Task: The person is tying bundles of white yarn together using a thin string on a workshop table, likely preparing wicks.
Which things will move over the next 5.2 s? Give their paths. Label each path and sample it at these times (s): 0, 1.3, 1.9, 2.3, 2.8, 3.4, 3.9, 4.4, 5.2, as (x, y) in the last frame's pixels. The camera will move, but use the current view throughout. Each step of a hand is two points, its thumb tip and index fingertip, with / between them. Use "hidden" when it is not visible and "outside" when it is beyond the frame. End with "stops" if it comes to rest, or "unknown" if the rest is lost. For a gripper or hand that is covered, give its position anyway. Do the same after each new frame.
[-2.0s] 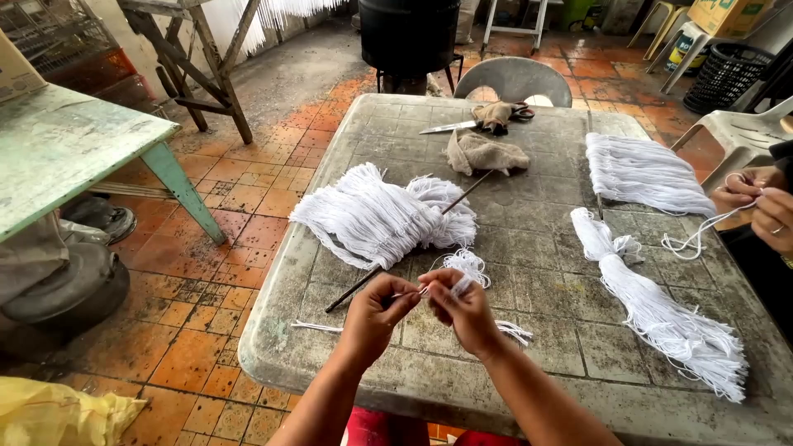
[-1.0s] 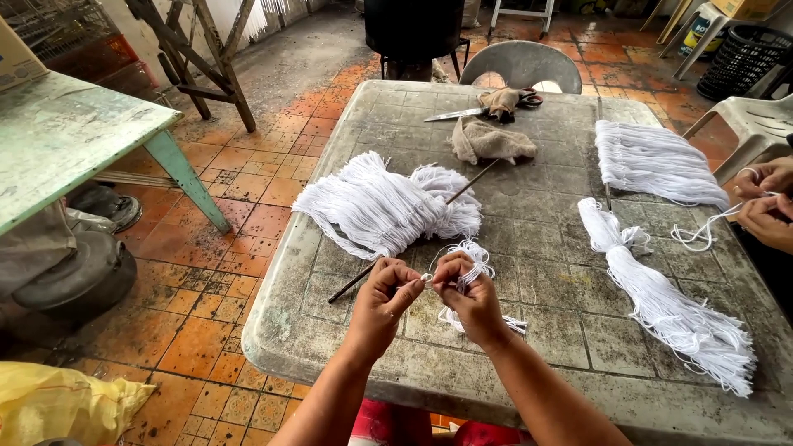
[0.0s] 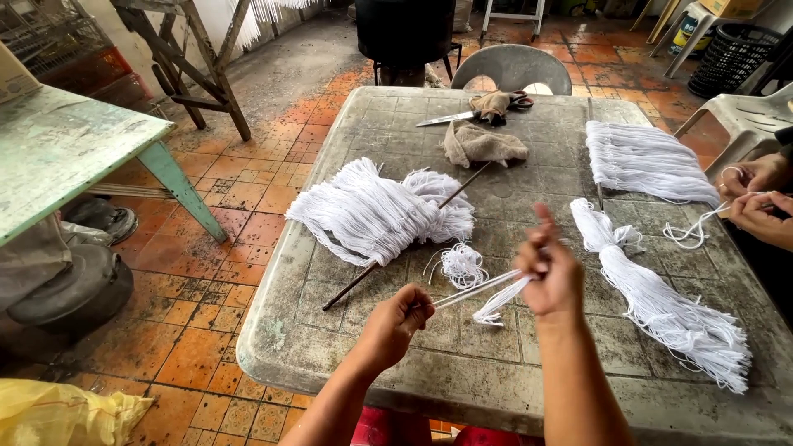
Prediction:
small tangle of loose white strings: (461, 264) (434, 300) (458, 269) (466, 266) (456, 252) stops
bunch of knotted white string loops: (506, 292) (483, 268) (502, 250) (505, 245) (484, 291) (470, 283) (469, 283) (475, 278) (471, 275)
single white string: hidden (410, 279) (309, 266) (141, 307) (293, 313) (395, 284) (372, 289) (374, 283) (427, 278)
left hand: (432, 310)/(428, 317) (392, 283)/(395, 282) (153, 291)/(156, 294) outside (405, 305)/(402, 301) (348, 297)/(342, 298) (297, 299)/(293, 300) (299, 312)/(292, 314) (444, 282)/(440, 263)
right hand: (541, 231)/(537, 206) (443, 286)/(442, 260) (472, 255)/(468, 240) (474, 246)/(474, 235) (421, 305)/(413, 254) (447, 270)/(450, 280) (446, 272)/(450, 283) (469, 253)/(466, 262) (431, 274)/(429, 270)

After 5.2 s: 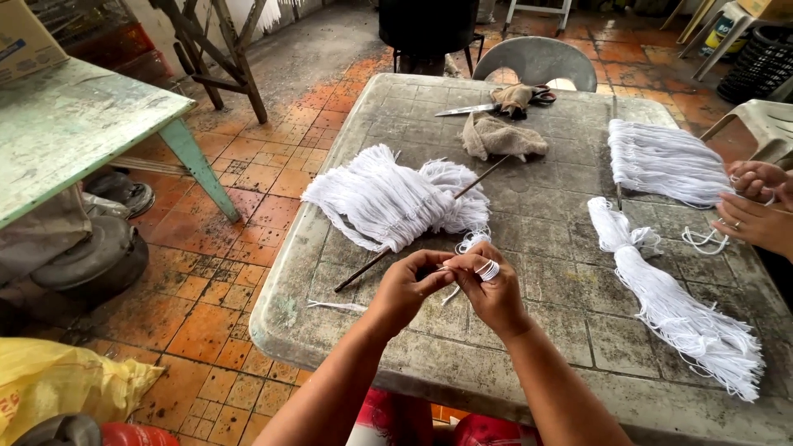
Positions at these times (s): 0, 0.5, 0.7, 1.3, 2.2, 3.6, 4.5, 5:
bunch of knotted white string loops: (488, 270) (463, 298) (467, 300) (466, 297) (475, 269) (475, 274) (470, 285) (468, 287)
left hand: (459, 276)/(456, 256) (461, 289)/(458, 285) (443, 261)/(442, 257) (460, 294)/(458, 288) (433, 264)/(429, 261) (435, 277)/(438, 277) stops
right hand: (447, 267)/(445, 263) (448, 270)/(446, 282) (450, 263)/(445, 262) (452, 263)/(442, 258) (444, 270)/(442, 271) (458, 269)/(451, 277) (471, 268)/(465, 277) (474, 270)/(470, 280)

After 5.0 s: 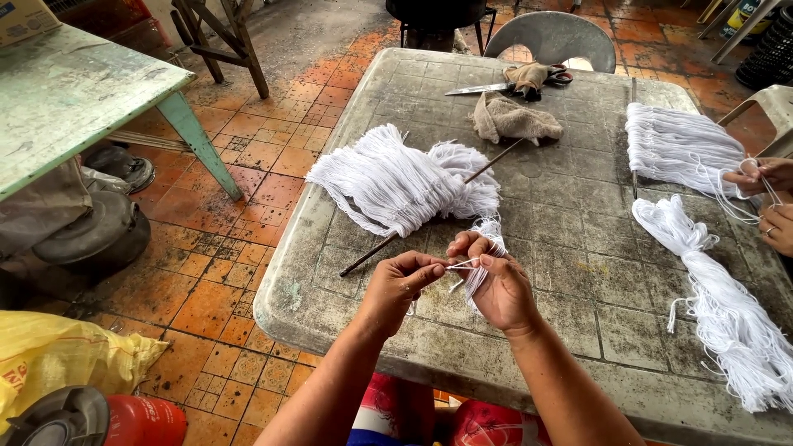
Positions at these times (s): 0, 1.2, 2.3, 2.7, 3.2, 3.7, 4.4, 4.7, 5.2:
small tangle of loose white strings: (489, 229) (489, 229) (468, 257) (459, 274) (469, 252) (474, 222) stops
bunch of knotted white string loops: (477, 276) (525, 278) (503, 245) (493, 250) (513, 238) (534, 233) (487, 260) (491, 261) (495, 260)
single white string: (458, 265) (492, 267) hidden hidden hidden hidden hidden hidden hidden
single white string: hidden hidden hidden hidden (389, 239) (65, 269) (419, 249) (415, 250) (406, 253)
left hand: (445, 267)/(442, 267) (451, 279)/(452, 276) (404, 251)/(408, 256) (434, 287)/(428, 277) (329, 243)/(327, 247) (150, 237)/(143, 254) (395, 251)/(390, 251) (372, 250)/(370, 250) (350, 254)/(345, 254)
right hand: (484, 259)/(480, 269) (572, 215)/(580, 181) (470, 256)/(472, 252) (454, 264)/(461, 265) (476, 244)/(482, 242) (488, 234)/(532, 189) (464, 250)/(459, 252) (469, 250)/(465, 253) (471, 250)/(468, 253)

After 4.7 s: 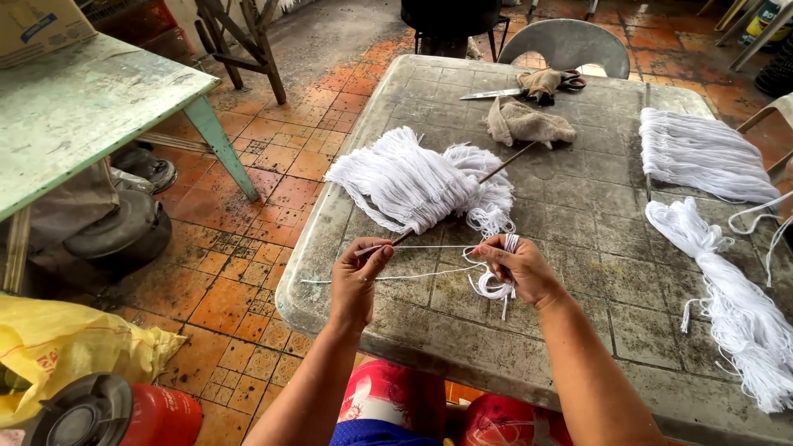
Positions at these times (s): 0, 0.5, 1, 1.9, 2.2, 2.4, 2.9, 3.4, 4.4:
bunch of knotted white string loops: (506, 259) (509, 258) (472, 264) (495, 255) (483, 261) (483, 268) (493, 262) (472, 278) (498, 261)
single white string: (431, 247) (423, 250) (373, 277) (377, 262) (401, 282) (368, 284) (451, 262) (452, 275) (459, 257)
left hand: (391, 246)/(388, 246) (369, 249)/(364, 249) (308, 274)/(304, 271) (286, 276)/(282, 274) (355, 255)/(364, 247) (457, 270)/(456, 255) (455, 264)/(452, 261) (468, 272)/(466, 275) (460, 263)/(456, 262)
right hand: (484, 248)/(480, 251) (485, 249)/(482, 251) (440, 278)/(438, 278) (463, 255)/(467, 254) (445, 269)/(447, 268) (445, 270)/(445, 268) (455, 259)/(455, 259) (457, 265)/(463, 275) (465, 257)/(462, 261)

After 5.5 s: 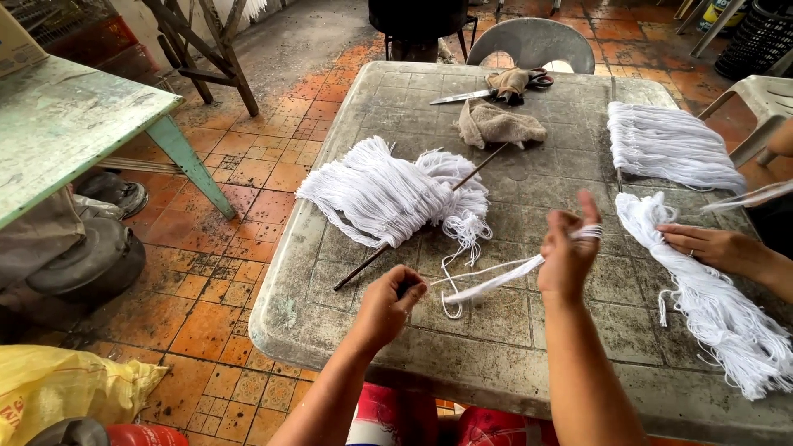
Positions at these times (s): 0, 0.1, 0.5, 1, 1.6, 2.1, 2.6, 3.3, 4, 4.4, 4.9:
small tangle of loose white strings: (466, 229) (466, 229) (439, 247) (428, 251) (467, 241) (478, 236) stops
bunch of knotted white string loops: (518, 271) (504, 283) (474, 257) (462, 267) (511, 239) (451, 276) (473, 262) (475, 264) (440, 285) (468, 265) (457, 278)
single white string: hidden hidden hidden hidden (51, 290) (357, 298) (405, 257) (385, 261) (353, 302) (355, 277) (340, 308)
left hand: (422, 287)/(423, 291) (416, 285)/(417, 282) (414, 272)/(408, 266) (420, 273)/(415, 272) outside/(10, 295) (421, 269)/(417, 269) (369, 261)/(365, 259) (328, 270)/(323, 269) (291, 314)/(288, 312) (270, 299)/(265, 299) (427, 284)/(426, 265)
right hand: (558, 212)/(585, 193) (498, 229)/(514, 203) (449, 261)/(447, 246) (437, 271)/(433, 256) (483, 242)/(491, 229) (421, 291)/(415, 282) (453, 256)/(450, 257) (456, 253)/(452, 256) (410, 298)/(409, 295) (444, 267)/(444, 267) (420, 282)/(422, 281)

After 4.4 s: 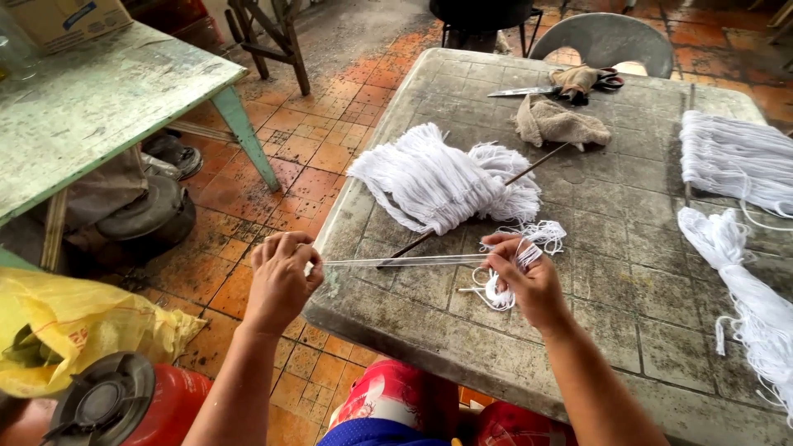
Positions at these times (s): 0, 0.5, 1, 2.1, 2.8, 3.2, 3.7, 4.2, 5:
bunch of knotted white string loops: (520, 263) (508, 275) (526, 259) (528, 268) (521, 288) (496, 274) (483, 279) (479, 281) (477, 287)
single white string: (403, 260) (386, 287) (481, 263) (487, 262) (478, 291) hidden hidden hidden hidden
left hand: (318, 271)/(313, 270) (477, 276)/(476, 257) (479, 264)/(475, 260) (482, 264)/(477, 264) (490, 272)/(487, 271) (469, 252)/(475, 247) (460, 246)/(465, 240) (462, 258)/(465, 248) (461, 263)/(463, 245)
right hand: (495, 262)/(494, 262) (469, 273)/(470, 273) (496, 257)/(489, 263) (492, 264)/(491, 263) (483, 306)/(476, 296) (452, 289)/(454, 273) (444, 294)/(451, 287) (444, 298)/(446, 284) (443, 299)/(447, 294)

